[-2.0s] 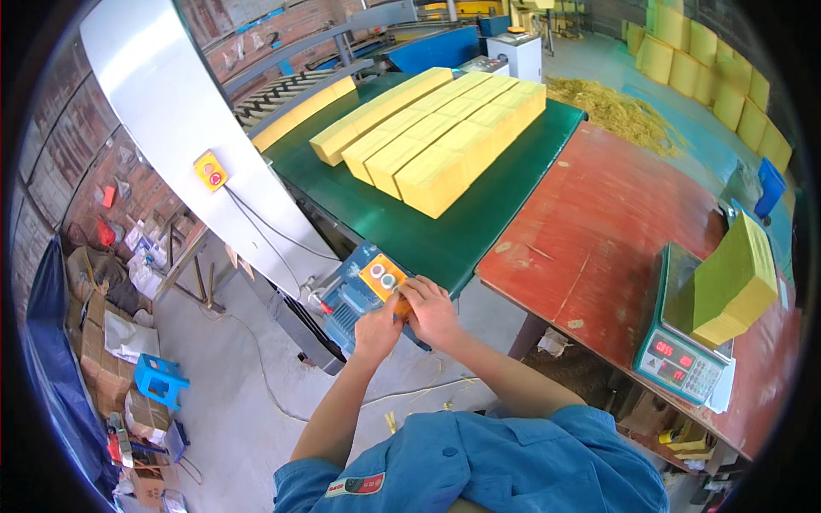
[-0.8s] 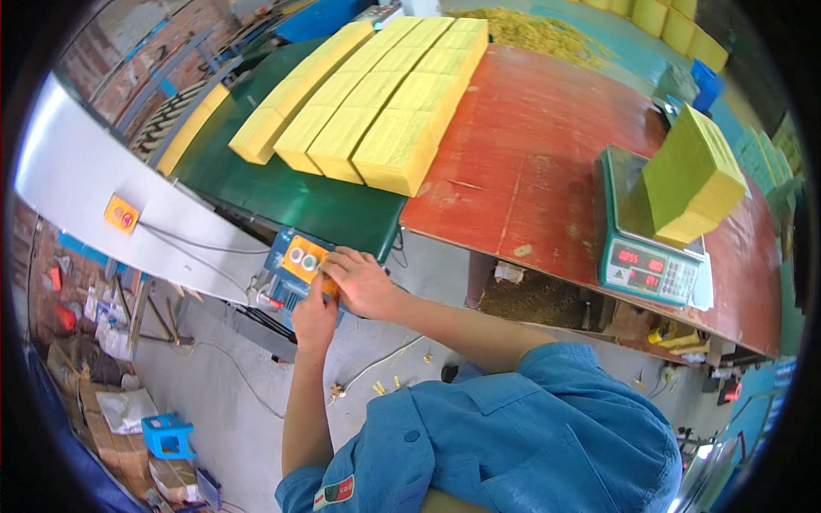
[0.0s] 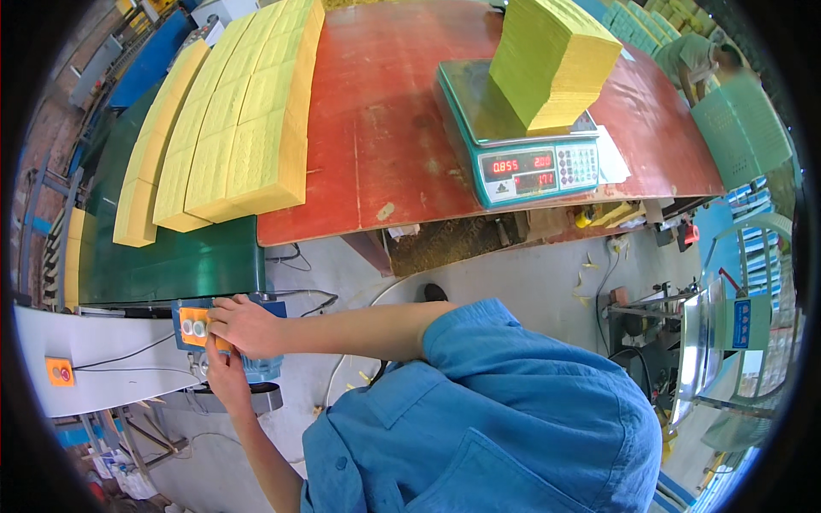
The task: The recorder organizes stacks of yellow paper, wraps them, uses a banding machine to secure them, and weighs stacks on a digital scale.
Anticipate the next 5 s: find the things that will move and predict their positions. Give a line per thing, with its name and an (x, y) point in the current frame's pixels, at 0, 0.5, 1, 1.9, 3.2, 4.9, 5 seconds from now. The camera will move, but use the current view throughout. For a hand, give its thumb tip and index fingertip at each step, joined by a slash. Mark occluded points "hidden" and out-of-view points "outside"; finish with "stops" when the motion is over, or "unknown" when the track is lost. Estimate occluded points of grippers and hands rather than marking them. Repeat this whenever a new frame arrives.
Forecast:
thin sheaf of embossed yellow paper: hidden hidden hidden (322, 135) (557, 74) (536, 19) (536, 18)
left hand: (232, 348)/(212, 332) (240, 353)/(217, 338) (238, 306)/(227, 293) (319, 176)/(321, 170) (496, 59)/(489, 62) (526, 5)/(522, 23) (527, 4)/(523, 23)
right hand: (231, 345)/(216, 331) (235, 341)/(217, 331) (280, 312)/(252, 292) (427, 235)/(416, 229) (606, 80)/(606, 38) outside outside

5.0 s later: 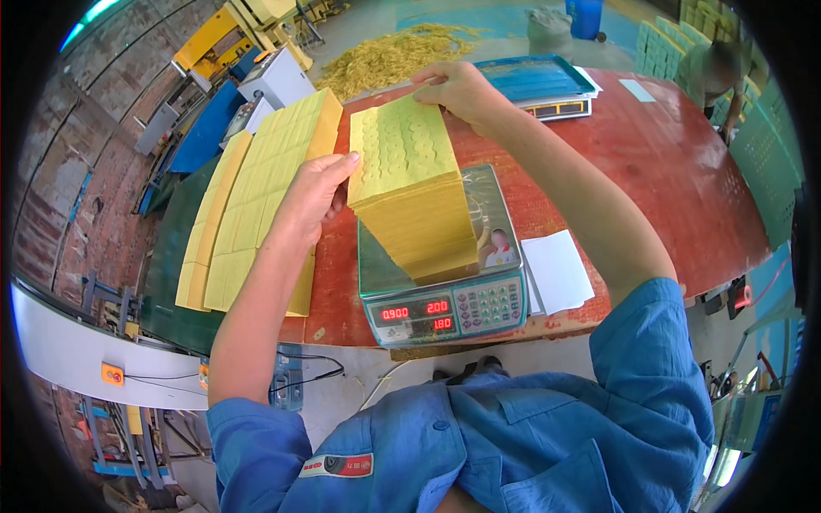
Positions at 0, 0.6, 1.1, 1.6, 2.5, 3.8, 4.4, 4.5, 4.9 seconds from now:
thin sheaf of embossed yellow paper: hidden hidden hidden hidden hidden (268, 281) (266, 277) (262, 279) (297, 301)
left hand: (357, 155)/(356, 182) (362, 158)/(361, 188) (359, 165)/(361, 190) (288, 215)/(302, 244) (268, 286)/(275, 305) (270, 316)/(265, 307) (267, 307)/(265, 304) (265, 306)/(263, 305) (312, 342)/(307, 335)
right hand: (418, 98)/(416, 84) (428, 103)/(428, 78) (447, 140)/(441, 122) (500, 150)/(481, 132) (402, 258)/(379, 212) (336, 281)/(327, 272) (348, 317)/(339, 313) (340, 329)/(333, 322) (321, 328)/(318, 318)

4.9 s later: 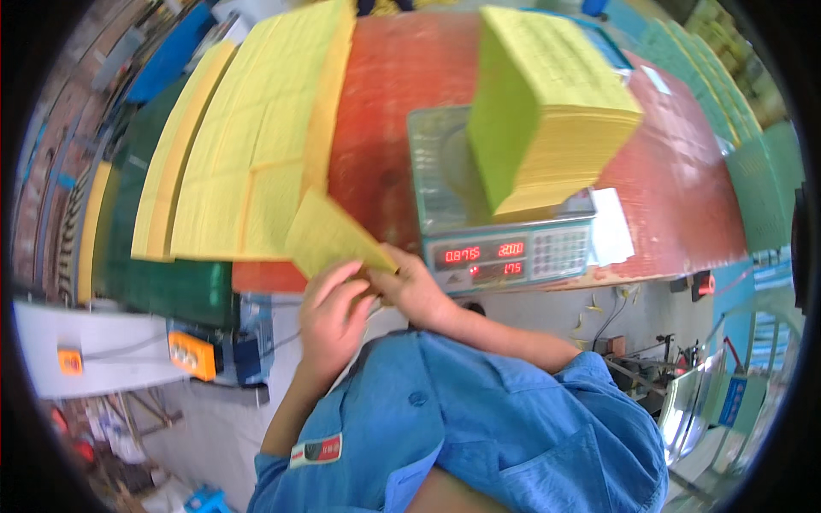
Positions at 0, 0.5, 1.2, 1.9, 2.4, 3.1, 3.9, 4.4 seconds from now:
thin sheaf of embossed yellow paper: (333, 240) (479, 218) (514, 48) (524, 59) (522, 58) hidden hidden hidden
left hand: (359, 298)/(355, 289) (391, 222)/(385, 210) (479, 30)/(472, 52) (496, 39)/(489, 67) (484, 42)/(457, 68) (360, 100)/(376, 132) (306, 212)/(323, 233) (478, 35)/(469, 67)
right hand: (368, 277)/(359, 263) (565, 197)/(554, 139) outside (534, 8)/(526, 5) (543, 9)/(532, 3) (635, 95)/(624, 84) (634, 212)/(629, 200) (568, 83)/(540, 77)

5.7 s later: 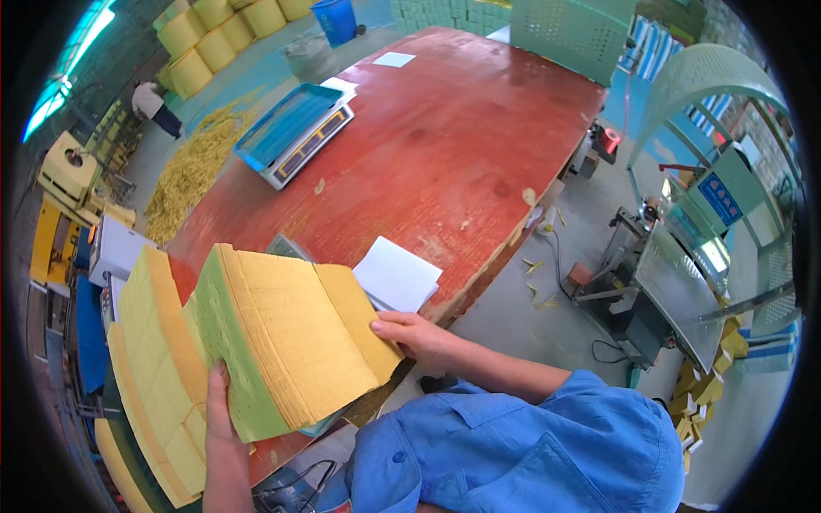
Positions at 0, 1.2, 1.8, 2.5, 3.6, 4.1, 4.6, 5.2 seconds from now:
tall stack of yellow paper: (293, 336) (506, 94) (499, 83) (509, 34) stops
short stack of yellow paper: hidden hidden hidden hidden hidden (217, 465) (215, 437) (261, 462)
left hand: (217, 356)/(240, 335) (513, 76)/(504, 61) (491, 99)/(501, 59) (501, 35)/(509, 12) (459, 251)/(459, 246) (326, 475)/(308, 474) (213, 437)/(201, 437) (250, 473)/(233, 461)
right hand: (373, 319)/(358, 328) (543, 126)/(538, 123) (509, 135)/(521, 133) (515, 68)/(525, 66) (485, 138)/(480, 140) (391, 407)/(388, 418) (317, 468)/(317, 474) (303, 464)/(303, 466)

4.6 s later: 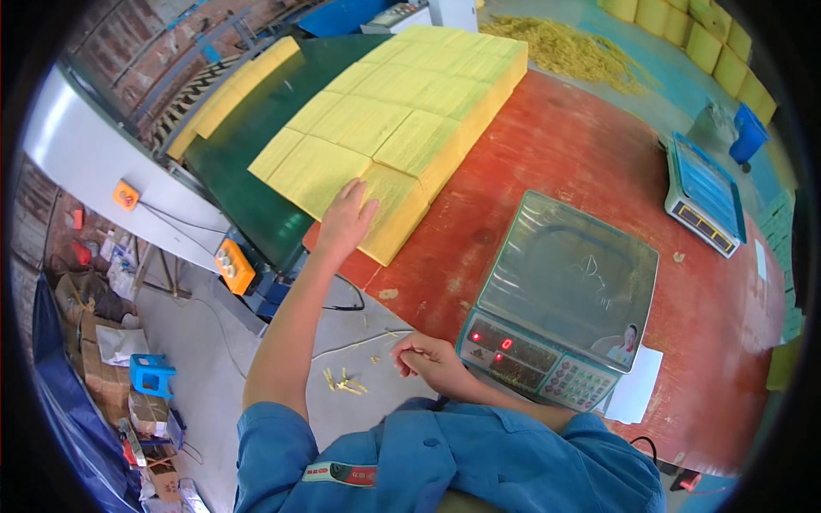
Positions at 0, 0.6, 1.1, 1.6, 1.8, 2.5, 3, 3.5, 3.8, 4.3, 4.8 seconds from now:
short stack of yellow paper: (382, 213) (376, 280) (396, 285) (700, 387) (692, 382) stops
block of yellow paper sheets: (421, 149) (421, 149) (421, 149) (421, 149) (421, 149) (433, 162) (423, 160) (391, 293) (369, 263) (602, 240) (584, 249)
left hand: (376, 205)/(364, 186) (349, 264)/(354, 238) (341, 267)/(357, 248) (687, 393)/(701, 333) (678, 399)/(695, 345) (456, 150)/(445, 128) (445, 170)/(445, 136) (382, 304)/(390, 257) (347, 255)/(369, 243) (563, 243)/(586, 241) (462, 117)/(448, 106)
right hand: (404, 357)/(395, 357) (390, 325)/(381, 317) (409, 327)/(414, 294) (694, 412)/(692, 394) (689, 406)/(688, 394) (505, 323)/(497, 316) (388, 331)/(382, 327) (387, 343)/(386, 315) (388, 346)/(394, 304) (619, 265)/(625, 235) (595, 296)/(599, 260)

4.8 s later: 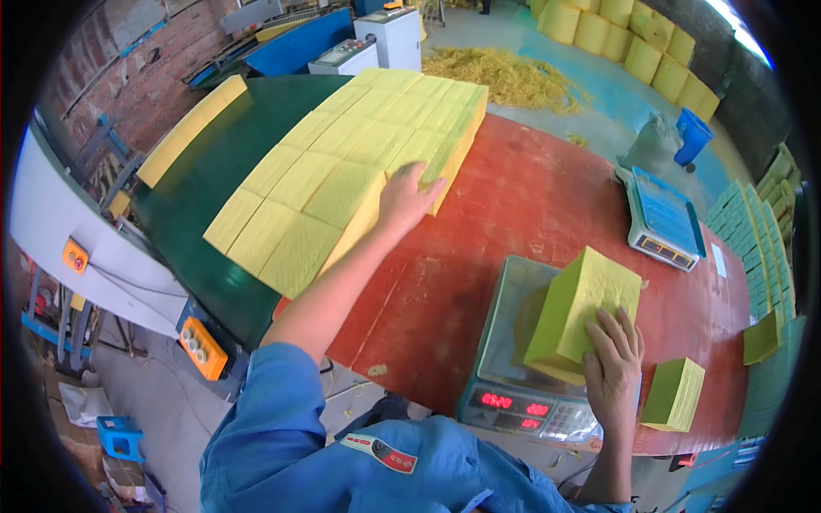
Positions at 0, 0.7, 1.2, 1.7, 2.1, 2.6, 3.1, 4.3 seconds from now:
block of yellow paper sheets: (580, 318) (593, 324) (593, 324) (593, 324) (593, 324) (593, 324) (593, 324) (577, 336)
block of yellow paper sheets: (423, 173) (441, 204) (418, 289) (358, 374) (362, 368) (394, 355) (619, 269) (589, 245)
left hand: (446, 185)/(427, 170) (461, 211)/(466, 182) (370, 330)/(375, 331) (340, 375)/(341, 355) (331, 377)/(347, 365) (333, 349)/(369, 339) (623, 243)/(616, 250) (567, 249)/(573, 244)
right hand: (595, 360)/(597, 329) (442, 166)/(445, 160) (422, 280)/(448, 281) (370, 380)/(402, 375) (411, 390)/(422, 391) (447, 401)/(447, 373) (658, 307)/(629, 306) (648, 288)/(623, 264)

